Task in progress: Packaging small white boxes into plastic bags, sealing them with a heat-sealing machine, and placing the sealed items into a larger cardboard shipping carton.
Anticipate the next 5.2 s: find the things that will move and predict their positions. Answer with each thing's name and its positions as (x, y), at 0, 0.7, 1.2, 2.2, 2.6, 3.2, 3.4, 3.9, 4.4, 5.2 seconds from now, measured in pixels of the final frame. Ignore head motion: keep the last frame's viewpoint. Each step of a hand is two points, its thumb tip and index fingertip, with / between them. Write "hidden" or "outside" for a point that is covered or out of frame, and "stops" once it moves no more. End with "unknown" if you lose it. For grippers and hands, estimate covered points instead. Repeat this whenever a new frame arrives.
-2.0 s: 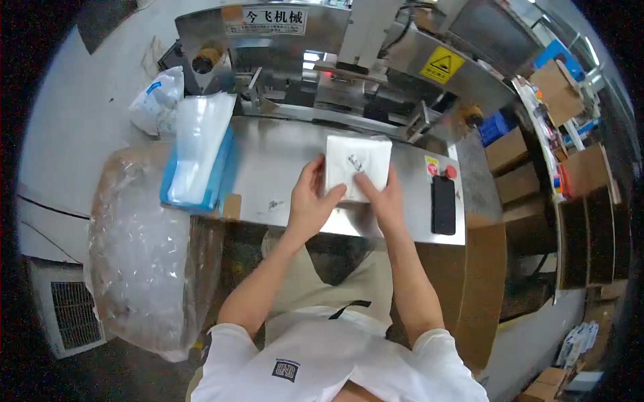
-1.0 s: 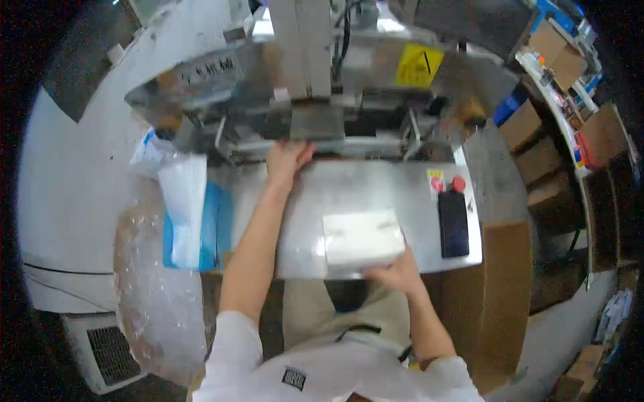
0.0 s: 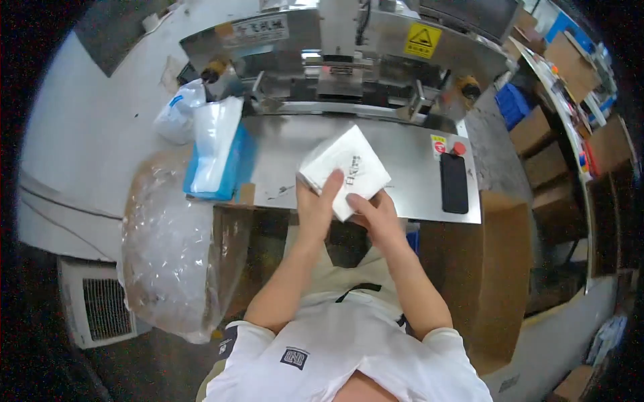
white tissue pack with printed logo: (345, 171) (387, 204) (442, 226) (414, 339) (432, 322) hidden hidden hidden hidden hidden
clear plastic bag: hidden hidden hidden hidden hidden hidden (217, 123) (339, 202) (357, 193) (332, 135)
left hand: (342, 175)/(330, 162) (366, 186)/(369, 184) (388, 207)/(383, 191) (416, 199)/(416, 178) (412, 197)/(415, 180) (209, 126)/(199, 120) (199, 119)/(198, 120) (322, 204)/(322, 195) (364, 222)/(372, 198) (332, 102)/(325, 105)
right hand: (354, 196)/(361, 182) (399, 197)/(420, 173) (445, 238)/(458, 201) (416, 346)/(414, 350) (431, 303)/(427, 304) (500, 232)/(500, 226) (482, 208)/(481, 199) (352, 200)/(352, 195) (373, 220)/(373, 213) (370, 113)/(373, 114)

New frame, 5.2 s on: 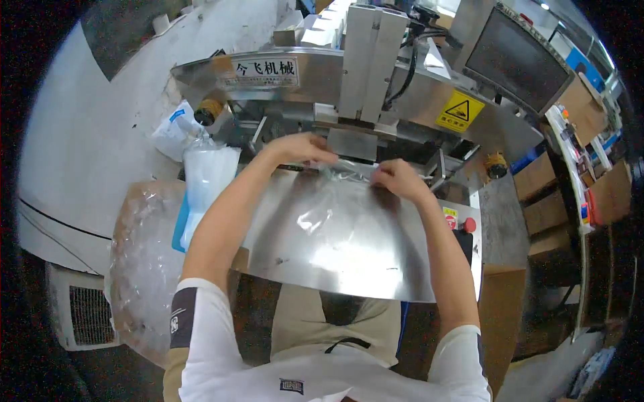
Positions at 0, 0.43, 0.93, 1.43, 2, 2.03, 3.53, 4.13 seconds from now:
white tissue pack with printed logo: hidden hidden hidden hidden (337, 196) (337, 196) (379, 260) (380, 265)
clear plastic bag: (334, 196) (349, 192) (344, 190) (346, 188) (341, 186) (341, 186) hidden hidden
left hand: (338, 160)/(329, 161) (344, 180)/(337, 159) (345, 257)/(332, 234) (337, 253)/(325, 233) (320, 249)/(296, 226) (321, 249)/(297, 226) (326, 153)/(322, 147) (174, 208)/(176, 206)
right hand: (378, 175)/(381, 175) (361, 170)/(363, 152) (362, 167)/(366, 148) (362, 154)/(370, 139) (387, 190)/(392, 167) (391, 202)/(397, 178) (375, 286)/(408, 244) (386, 284)/(422, 238)

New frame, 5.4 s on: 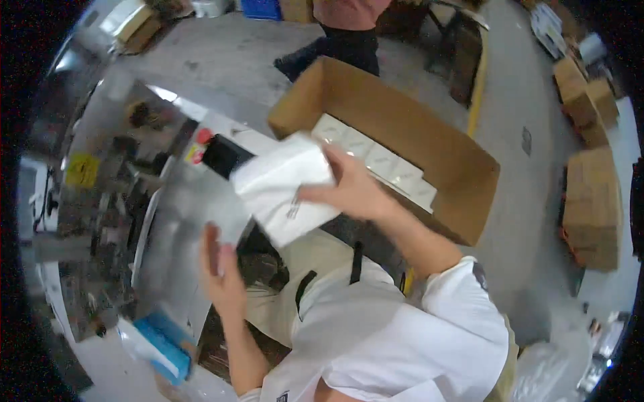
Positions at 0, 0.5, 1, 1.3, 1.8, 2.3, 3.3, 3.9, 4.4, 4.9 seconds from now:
white tissue pack with printed logo: (288, 188) (430, 189) (420, 189) hidden hidden hidden hidden hidden hidden hidden
clear plastic bag: hidden hidden hidden hidden (145, 344) (196, 316) (203, 283) (161, 237) stops
left hand: (227, 244)/(210, 226) (221, 234)/(203, 224) (214, 247)/(202, 240) (143, 321)/(138, 319) (129, 354)/(128, 352) (185, 331)/(187, 326) (178, 301)/(183, 297) (135, 235)/(135, 238) (196, 267)/(176, 270) (194, 269)/(172, 275)
right hand: (306, 191)/(310, 143) (432, 188)/(439, 183) (404, 198)/(408, 200) (384, 137)/(382, 127) (295, 138)/(288, 121) (183, 308)/(178, 306) (196, 262)/(197, 259) (141, 207)/(141, 202) (145, 226)/(136, 213) (139, 220)/(131, 210)

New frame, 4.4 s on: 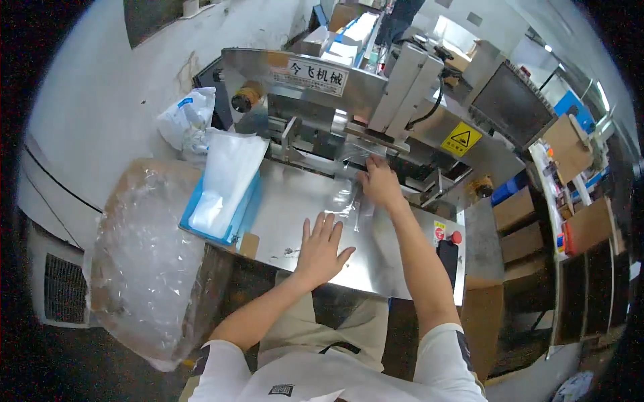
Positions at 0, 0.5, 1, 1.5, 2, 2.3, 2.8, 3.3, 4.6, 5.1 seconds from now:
white tissue pack with printed logo: hidden hidden (357, 193) (357, 193) (359, 197) (364, 218) (367, 270) (440, 292) (430, 299) (433, 301)
left hand: (353, 250)/(340, 225) (352, 249)/(336, 221) (345, 237)/(316, 209) unknown
right hand: (365, 175)/(372, 160) (370, 168)/(376, 155) (375, 161)/(381, 158) (402, 250)/(410, 227) (387, 205)/(391, 197) (384, 213)/(389, 197) (381, 260)/(384, 241) (454, 304)/(457, 290) (428, 305)/(423, 310) (428, 308)/(437, 304)

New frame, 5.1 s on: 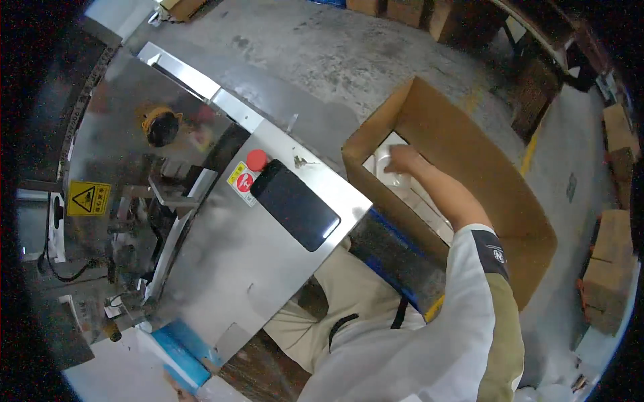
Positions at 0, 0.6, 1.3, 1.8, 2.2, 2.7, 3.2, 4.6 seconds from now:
clear plastic bag: hidden hidden (182, 337) (247, 360) (247, 342) (193, 263) (190, 258) (183, 253)
left hand: (181, 390)/(180, 390) (166, 355)/(160, 351) (200, 367)/(198, 359) (243, 357)/(237, 352) (249, 354)/(245, 343) (168, 267)/(175, 267) (179, 259)/(166, 255) (213, 304)/(187, 310)
right hand: (394, 174)/(399, 159) (397, 189)/(404, 187) (260, 347)/(220, 328) (259, 355)/(251, 358) (268, 343)/(263, 339) (191, 230)/(196, 223) (174, 245)/(159, 229) (159, 230)/(151, 217)

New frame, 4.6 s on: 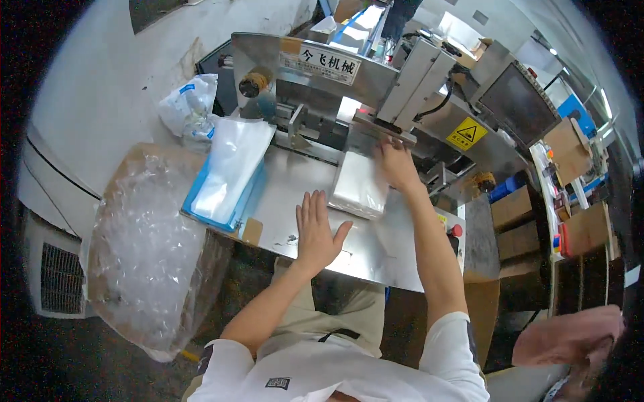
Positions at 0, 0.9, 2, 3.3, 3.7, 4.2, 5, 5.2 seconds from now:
white tissue pack with printed logo: (360, 184) (362, 183) (379, 245) (434, 298) (445, 296) hidden hidden hidden
clear plastic bag: hidden hidden hidden hidden hidden hidden (298, 170) (365, 272)
left hand: (352, 225)/(326, 195) (344, 172)/(331, 167) (353, 216)/(359, 216) (316, 225)/(308, 220) (229, 194)/(231, 196) (214, 156)/(201, 142) (285, 183)/(289, 170) (353, 266)/(359, 257)
right hand: (386, 155)/(389, 144) (389, 194)/(394, 185) (404, 239)/(392, 235) (435, 301)/(427, 303) (441, 310)/(438, 313) (480, 293)/(475, 291) (426, 262)/(450, 233) (379, 262)/(388, 243)

